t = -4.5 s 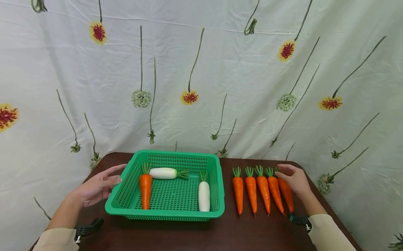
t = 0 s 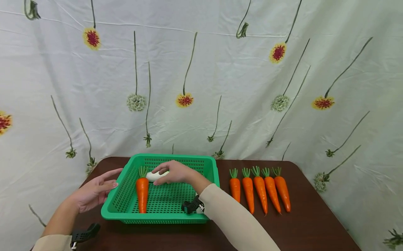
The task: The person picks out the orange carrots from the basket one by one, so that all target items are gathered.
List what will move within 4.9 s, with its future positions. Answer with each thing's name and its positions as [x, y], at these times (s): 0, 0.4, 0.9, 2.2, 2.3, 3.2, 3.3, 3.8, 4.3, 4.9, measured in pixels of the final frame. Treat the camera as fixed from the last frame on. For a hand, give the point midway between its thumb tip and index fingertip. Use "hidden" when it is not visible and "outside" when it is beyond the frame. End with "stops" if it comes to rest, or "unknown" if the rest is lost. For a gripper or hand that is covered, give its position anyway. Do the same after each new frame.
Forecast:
orange carrot: [142, 193] [142, 193] [142, 193] [143, 193] [143, 193] [148, 189] [148, 189] [156, 184] [169, 179] [185, 176]
right hand: [146, 179] [140, 179] [135, 183] [130, 186] [130, 186] [137, 181] [137, 180] [143, 173] [157, 167] [175, 162]

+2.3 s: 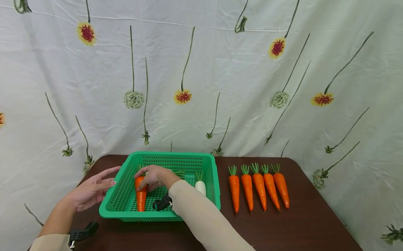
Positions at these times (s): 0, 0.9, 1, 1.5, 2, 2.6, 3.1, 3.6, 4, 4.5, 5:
orange carrot: [141, 191] [146, 188] [147, 187] [155, 182] [168, 177] [183, 174] [200, 175] [221, 177] [239, 181] [257, 183] [270, 185]
right hand: [129, 185] [135, 179] [135, 178] [142, 172] [156, 165] [173, 160] [191, 160] [213, 162] [230, 167] [247, 169] [260, 171]

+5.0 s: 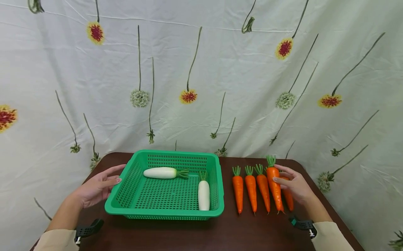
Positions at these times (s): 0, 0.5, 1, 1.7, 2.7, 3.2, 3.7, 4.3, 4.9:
orange carrot: [275, 186] [286, 187] [294, 189] [298, 190] stops
right hand: [265, 172] [275, 172] [281, 175] [287, 179] stops

